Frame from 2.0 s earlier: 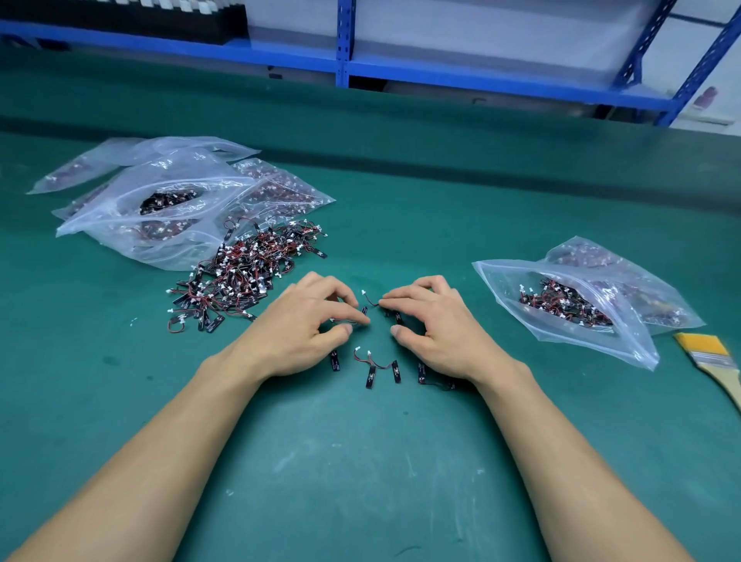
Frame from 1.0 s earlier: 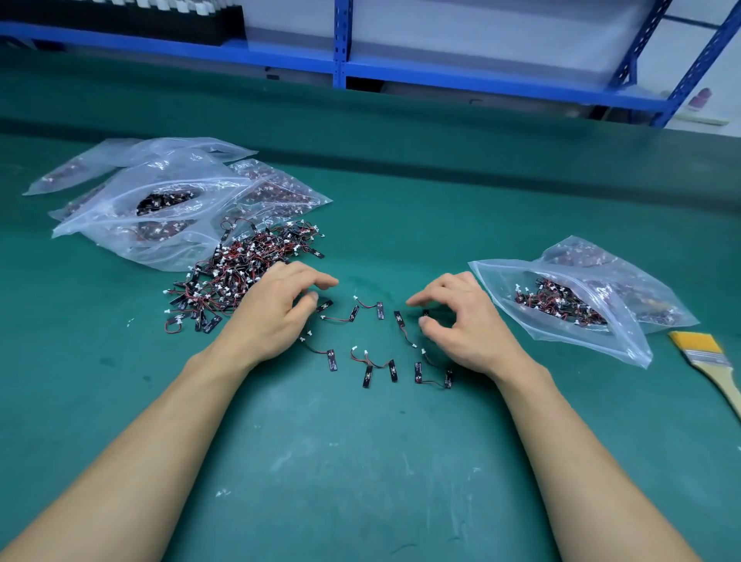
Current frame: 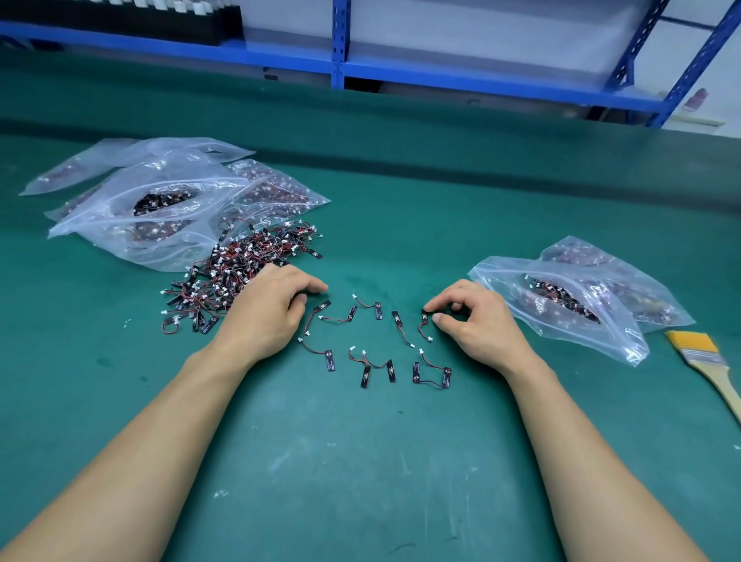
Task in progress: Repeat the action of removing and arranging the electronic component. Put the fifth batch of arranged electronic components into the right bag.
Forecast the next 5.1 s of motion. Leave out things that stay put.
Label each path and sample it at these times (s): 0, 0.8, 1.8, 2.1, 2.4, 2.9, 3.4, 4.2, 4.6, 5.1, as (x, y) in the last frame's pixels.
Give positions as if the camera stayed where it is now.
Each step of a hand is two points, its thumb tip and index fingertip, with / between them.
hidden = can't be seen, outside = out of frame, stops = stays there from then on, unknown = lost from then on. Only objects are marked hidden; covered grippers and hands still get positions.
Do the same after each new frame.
bunch of small wired components: (375, 342) (375, 342) (375, 342) (375, 342) (375, 342) (375, 342) (378, 345) (415, 341) (411, 348) (404, 346)
left hand: (299, 294)/(323, 287) (302, 295)/(323, 291) (302, 296)/(324, 292) (302, 297)/(324, 293) (302, 296)/(324, 293) (335, 304)/(339, 286) (356, 325)/(356, 282) (426, 352)/(423, 336) (431, 393)/(428, 318) (443, 364)/(429, 347)
right hand: (434, 317)/(425, 312) (439, 313)/(427, 311) (438, 312)/(428, 312) (438, 312)/(428, 311) (436, 313)/(427, 312) (436, 312)/(427, 311) (437, 312)/(428, 310) (440, 310)/(429, 308) (441, 311)/(436, 303) (457, 300)/(443, 292)

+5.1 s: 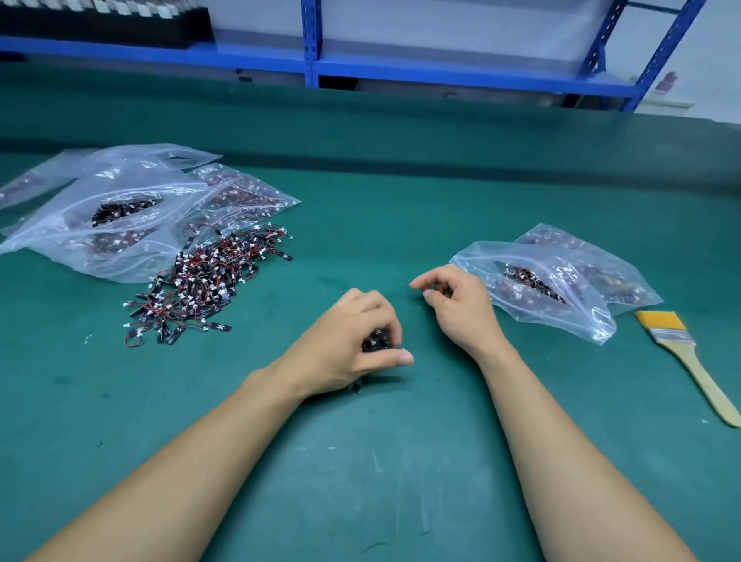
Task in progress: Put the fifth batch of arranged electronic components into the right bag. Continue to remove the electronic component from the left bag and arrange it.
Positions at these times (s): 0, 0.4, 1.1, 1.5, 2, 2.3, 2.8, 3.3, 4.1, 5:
bunch of small wired components: (375, 344) (369, 350) (357, 310) (492, 298) (548, 279) (540, 288) hidden hidden hidden hidden
left hand: (412, 359)/(398, 343) (387, 397)/(403, 323) (375, 312)/(375, 321) (497, 296)/(498, 305) (562, 287)/(581, 271) (529, 293)/(545, 291) (331, 279)/(302, 250) (365, 315)/(365, 295) (335, 280)/(293, 250) (326, 322)/(340, 293)
right hand: (429, 294)/(413, 287) (424, 297)/(407, 294) (415, 301)/(402, 300) (424, 301)/(418, 284) (416, 306)/(411, 306) unknown

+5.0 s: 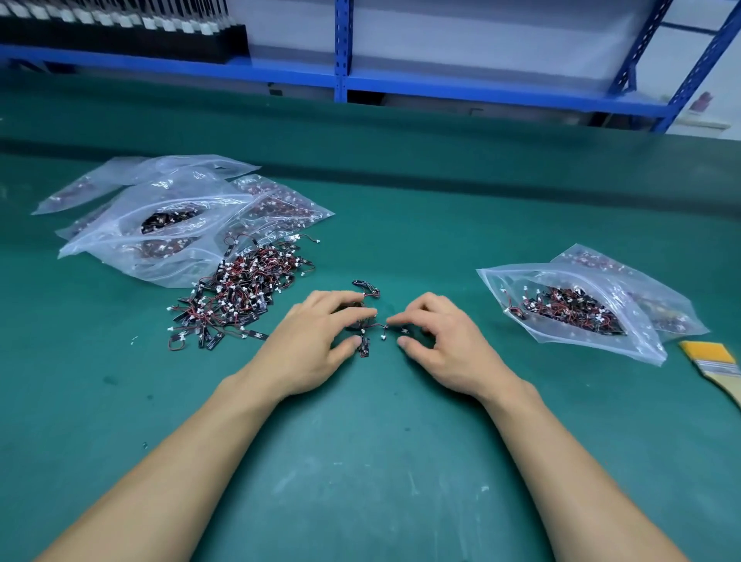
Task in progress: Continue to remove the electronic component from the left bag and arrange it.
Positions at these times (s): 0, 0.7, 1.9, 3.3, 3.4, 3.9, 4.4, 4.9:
small black wired component: (404, 331) (384, 314) (419, 339) (427, 343) stops
small black wired component: hidden hidden hidden (370, 300) (372, 305) (364, 313) (355, 322) (376, 325)
small black wired component: hidden hidden hidden hidden hidden hidden (345, 334) (359, 346)
left hand: (362, 335)/(375, 307) (314, 298)/(312, 291) (383, 359)/(387, 338) (365, 292)/(374, 291) (362, 305)/(372, 300) (371, 346)/(372, 319) (349, 324)/(352, 320) (363, 339)/(365, 317)
right hand: (400, 337)/(387, 324) (409, 333)/(407, 333) (424, 335)/(428, 341) (431, 313)/(430, 322) (430, 313)/(428, 320) (384, 331)/(385, 336) (383, 339)/(386, 343) (386, 327)/(388, 334)

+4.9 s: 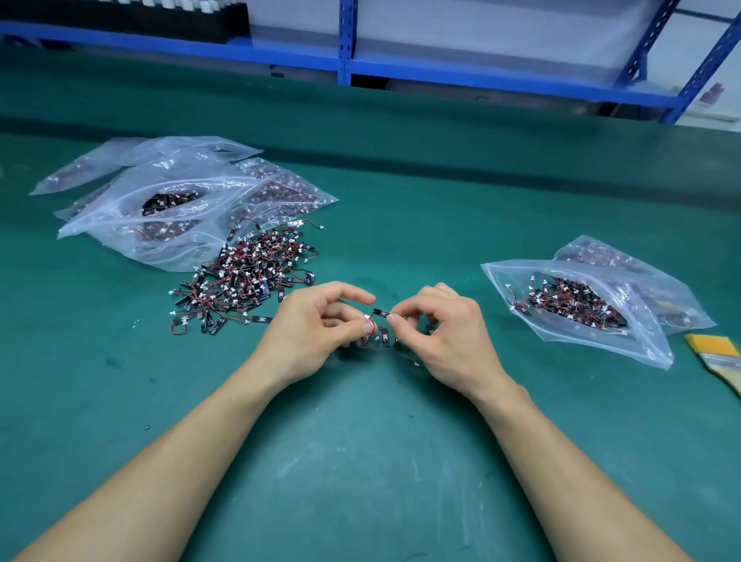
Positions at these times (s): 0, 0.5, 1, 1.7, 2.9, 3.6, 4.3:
small black wired component: (381, 313) (432, 290) (449, 321) (446, 329) (452, 336) stops
small black wired component: (364, 334) (355, 335) (358, 316) (357, 329) (372, 326) stops
small black wired component: hidden hidden hidden hidden (323, 288) (357, 317) (367, 360)
left hand: (368, 327)/(370, 304) (354, 328)/(363, 312) (360, 314)/(360, 302) (346, 315)/(361, 299) (318, 274)/(318, 276) (347, 324)/(351, 326) (360, 354)/(366, 354)
right hand: (392, 315)/(394, 322) (446, 294)/(445, 307) (456, 315)/(476, 336) (446, 327)/(447, 325) (449, 318)/(453, 329) (451, 314)/(453, 328) (452, 310)/(456, 324)

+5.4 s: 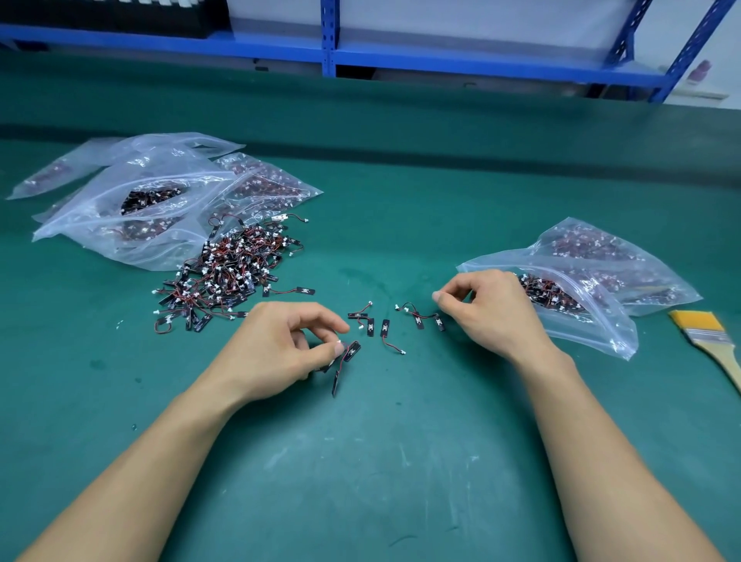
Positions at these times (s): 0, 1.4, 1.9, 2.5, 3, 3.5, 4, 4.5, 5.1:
small black wired component: (351, 351) (343, 340) (347, 338) (366, 345) (368, 386) stops
left hand: (338, 349)/(343, 338) (336, 337)/(336, 338) (340, 338)/(341, 341) (353, 341)/(353, 342) (320, 384)/(330, 346) (297, 297)/(301, 279) (291, 252)/(290, 237) (281, 237)/(282, 238) (293, 228)/(291, 231)

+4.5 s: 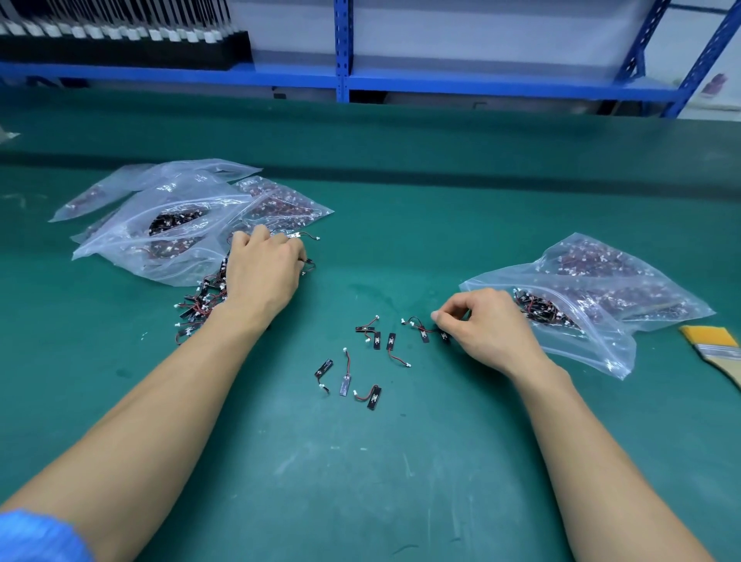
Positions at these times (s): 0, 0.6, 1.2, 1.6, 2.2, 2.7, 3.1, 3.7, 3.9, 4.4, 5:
small black wired component: (445, 336) (445, 336) (445, 336) (445, 336) (445, 336) (437, 337) stops
small black wired component: (365, 329) (365, 329) (365, 329) (365, 329) (365, 329) (359, 329) (350, 325) (351, 334) stops
small black wired component: hidden (321, 259) (394, 369) (408, 402) stops
small black wired component: hidden hidden hidden (399, 378) (440, 369) stops
left hand: (293, 255)/(294, 255) (305, 247)/(303, 249) (395, 369)/(395, 369) (418, 368)/(425, 364) (349, 304)/(360, 297) (359, 330)/(363, 325) (346, 328)/(350, 323) (348, 333)/(358, 327) (348, 332)/(357, 326) (339, 335)/(346, 320) (337, 320)/(336, 321)
right hand: (438, 313)/(441, 329) (436, 313)/(443, 330) (437, 313)/(445, 329) (435, 313)/(442, 327) (441, 320)/(441, 327) (435, 334)/(438, 336) (430, 330)/(433, 338) (431, 339)/(422, 336) (424, 339)/(418, 341) (433, 325)/(431, 332) (434, 321)/(435, 331)

